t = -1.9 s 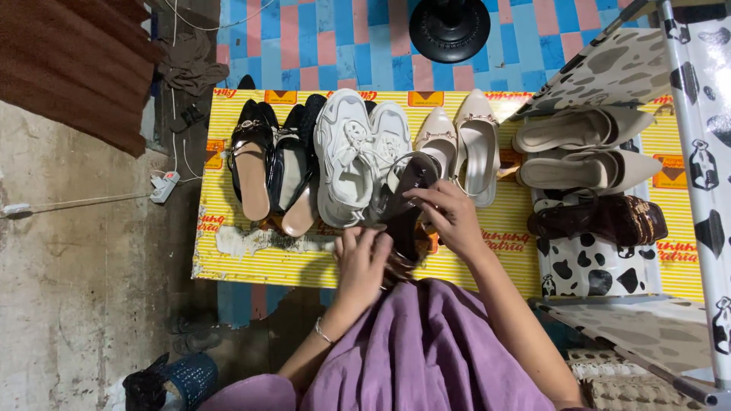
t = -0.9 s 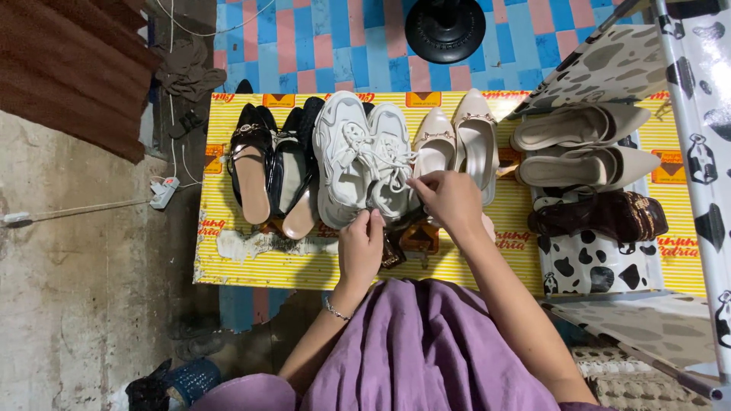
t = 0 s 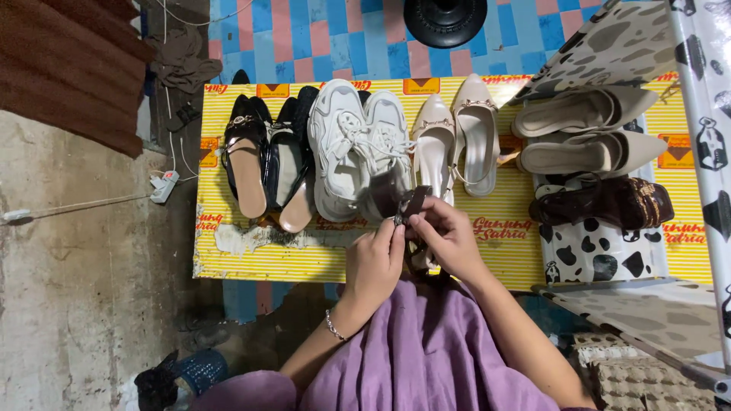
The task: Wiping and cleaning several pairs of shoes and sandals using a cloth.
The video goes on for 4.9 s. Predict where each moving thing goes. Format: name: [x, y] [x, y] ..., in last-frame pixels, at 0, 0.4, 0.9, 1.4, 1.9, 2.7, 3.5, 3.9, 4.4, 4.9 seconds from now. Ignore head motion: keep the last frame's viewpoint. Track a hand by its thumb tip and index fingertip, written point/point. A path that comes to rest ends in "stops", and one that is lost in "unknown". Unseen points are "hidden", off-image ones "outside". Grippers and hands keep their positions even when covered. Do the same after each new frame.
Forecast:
dark brown heeled sandal with gold straps: [397, 211] [401, 211] [402, 213] [402, 215] [398, 223] [400, 211] [394, 239] [394, 224] [430, 255] [431, 275]
pale pink cloth: [423, 258] [420, 258] [421, 257] [431, 256] [452, 232] [421, 220] [479, 265] [455, 218] [476, 183] [481, 214]
left hand: [401, 228]/[394, 237] [398, 229]/[390, 231] [400, 232]/[391, 232] [410, 237]/[398, 245] [382, 229]/[374, 239] [403, 235]/[395, 206] [367, 219]/[389, 201] [396, 252]/[381, 217] [410, 251]/[408, 206] [431, 266]/[423, 221]
right hand: [415, 220]/[411, 216] [415, 219]/[411, 208] [408, 219]/[407, 207] [413, 228]/[404, 223] [452, 191]/[438, 188] [418, 222]/[411, 184] [502, 250]/[461, 204] [420, 262]/[391, 235] [475, 186]/[462, 155] [439, 253]/[415, 233]

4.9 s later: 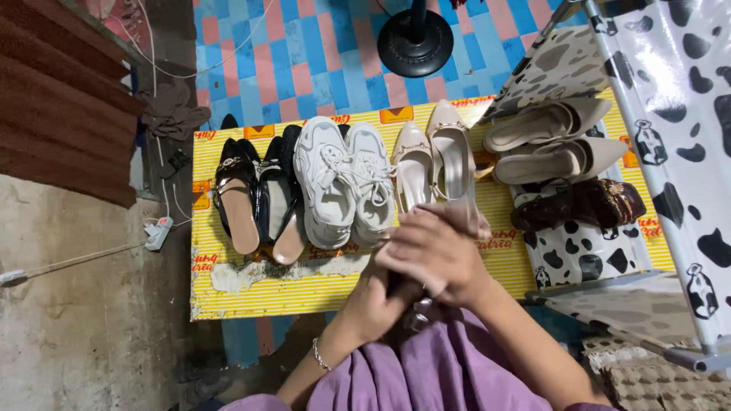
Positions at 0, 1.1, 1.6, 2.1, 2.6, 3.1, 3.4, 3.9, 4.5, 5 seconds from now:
dark brown heeled sandal with gold straps: [411, 291] [383, 254] [343, 256] [344, 240] [335, 243] [354, 241] [346, 243] [340, 243] [359, 253] [365, 245]
pale pink cloth: [445, 228] [416, 227] [389, 252] [382, 253] [382, 258] [357, 240] [370, 243] [384, 255] [427, 230] [400, 267]
left hand: [410, 283]/[399, 240] [380, 256]/[359, 226] [318, 235]/[344, 209] [317, 232]/[345, 235] [306, 242]/[346, 225] [341, 244]/[361, 225] [331, 246]/[326, 220] [307, 243]/[309, 211] [295, 231]/[324, 207] [330, 225]/[342, 192]
right hand: [412, 268]/[387, 252] [430, 234]/[412, 214] [399, 276]/[388, 252] [381, 298]/[361, 266] [386, 301]/[363, 283] [378, 267]/[360, 244] [389, 277]/[370, 258] [384, 301]/[354, 284] [450, 273]/[418, 254] [375, 302]/[384, 302]

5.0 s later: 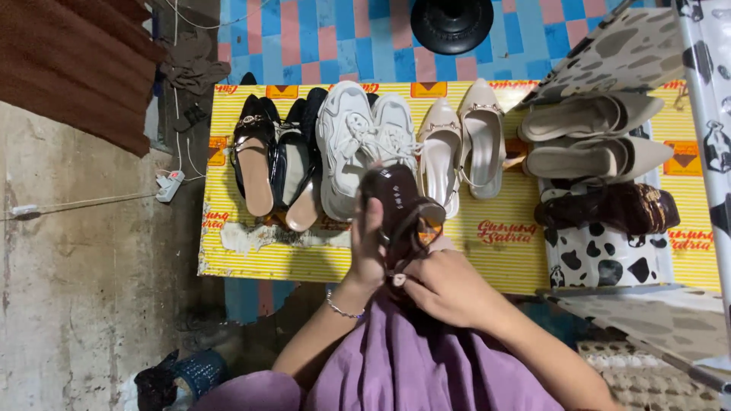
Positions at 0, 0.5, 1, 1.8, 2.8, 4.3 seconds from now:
dark brown heeled sandal with gold straps: [400, 223] [359, 215] [345, 213] [343, 239] [424, 235] [436, 226]
pale pink cloth: [432, 249] [452, 225] [438, 224] [416, 233] [483, 180] [491, 155]
left hand: [367, 198]/[379, 165] [292, 184]/[326, 171] [270, 192]/[295, 168] [260, 204]/[287, 165] [369, 235]/[385, 222] [420, 290]/[432, 275]
right hand: [403, 282]/[411, 283] [440, 267]/[427, 264] [424, 252]/[413, 241] [447, 264]/[420, 246] [509, 197]/[496, 178] [491, 189]/[482, 156]

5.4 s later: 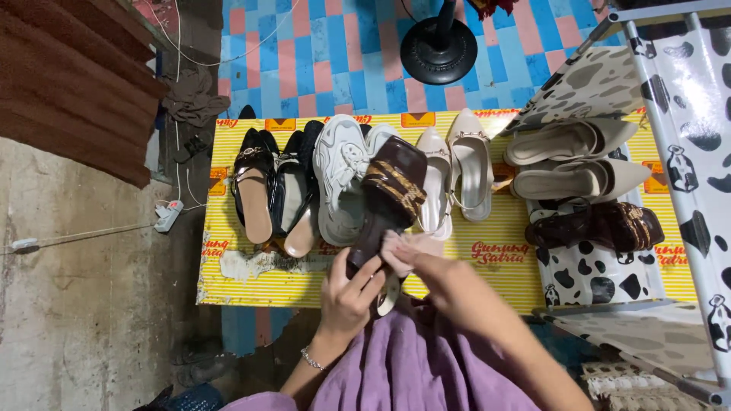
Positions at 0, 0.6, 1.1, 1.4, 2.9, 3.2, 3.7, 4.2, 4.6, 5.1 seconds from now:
dark brown heeled sandal with gold straps: [383, 205] [351, 184] [365, 179] [438, 201] [365, 257] [359, 253] [385, 246] [373, 245] [377, 240] [365, 224]
pale pink cloth: [409, 251] [414, 234] [416, 240] [478, 224] [439, 229] [424, 243] [477, 235] [444, 223] [445, 203] [492, 215]
left hand: [381, 281]/[386, 269] [364, 260]/[373, 243] [383, 258]/[389, 245] [418, 289]/[447, 272] [352, 285]/[358, 226] [350, 285]/[360, 227] [371, 274]/[358, 226] [363, 272]/[354, 229] [363, 269]/[361, 227] [333, 243]/[350, 212]
right hand: [433, 284]/[398, 251] [433, 247]/[413, 228] [435, 244]/[424, 220] [448, 224]/[447, 211] [422, 266]/[403, 239] [392, 305]/[367, 282] [461, 250]/[453, 235] [427, 269]/[416, 256] [435, 244]/[422, 229] [521, 205]/[518, 170]

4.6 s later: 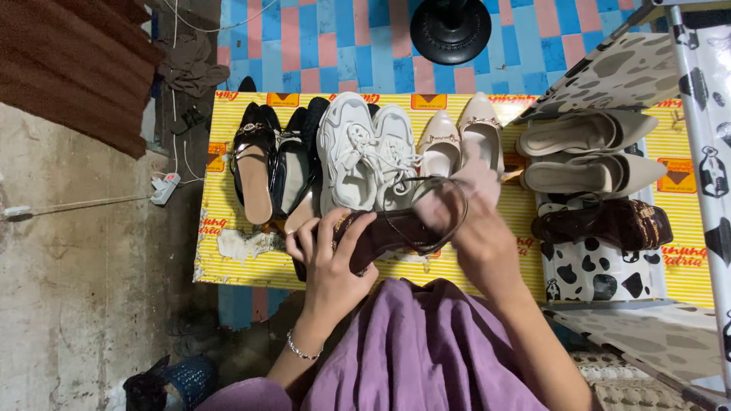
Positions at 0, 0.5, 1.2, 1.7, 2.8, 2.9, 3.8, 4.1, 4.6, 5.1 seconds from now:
dark brown heeled sandal with gold straps: [386, 232] [374, 214] [393, 219] [381, 196] [397, 222] [395, 224] [398, 246] [405, 213] [438, 198] [434, 177]
pale pink cloth: [459, 196] [511, 211] [510, 203] [446, 239] [464, 210] [453, 212] [443, 261] [445, 254] [450, 239] [455, 222]
left hand: [370, 260]/[371, 217] [339, 231]/[360, 201] [366, 242]/[361, 207] [367, 234]/[331, 191] [386, 252]/[382, 206] [388, 252]/[385, 206] [387, 242]/[423, 228] [429, 279]/[465, 289] [442, 310]/[458, 305] [425, 310]/[445, 305]
right hand: [446, 238]/[433, 222] [542, 202]/[544, 166] [530, 208]/[536, 178] [420, 274]/[402, 255] [428, 233]/[415, 213] [443, 224]/[432, 202] [419, 279]/[403, 250] [444, 248]/[428, 232] [478, 229]/[446, 229] [445, 273]/[429, 242]

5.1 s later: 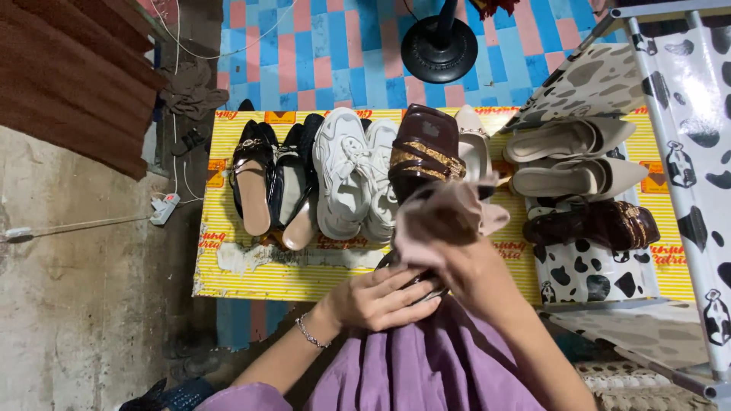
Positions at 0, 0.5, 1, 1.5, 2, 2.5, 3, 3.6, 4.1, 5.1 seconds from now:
dark brown heeled sandal with gold straps: [423, 177] [403, 187] [435, 212] [436, 215] [428, 225] [438, 233] [416, 196] [417, 206] [412, 204] [415, 239]
pale pink cloth: [443, 219] [441, 216] [488, 164] [497, 193] [522, 152] [467, 182] [411, 234] [432, 235] [422, 228] [448, 164]
left hand: [418, 306]/[437, 300] [408, 303]/[426, 296] [435, 313]/[454, 309] [423, 314]/[457, 279] [433, 307]/[441, 292] [434, 316]/[444, 305] [421, 290]/[431, 274] [426, 306]/[438, 292] [423, 301]/[437, 287] [431, 304]/[439, 290]
right hand: [436, 269]/[419, 238] [454, 257]/[429, 223] [491, 179]/[476, 156] [461, 207]/[469, 185] [518, 187]/[514, 158] [498, 188]/[465, 161] [419, 255]/[402, 225] [425, 273]/[400, 240] [424, 257]/[408, 229] [438, 217]/[405, 200]

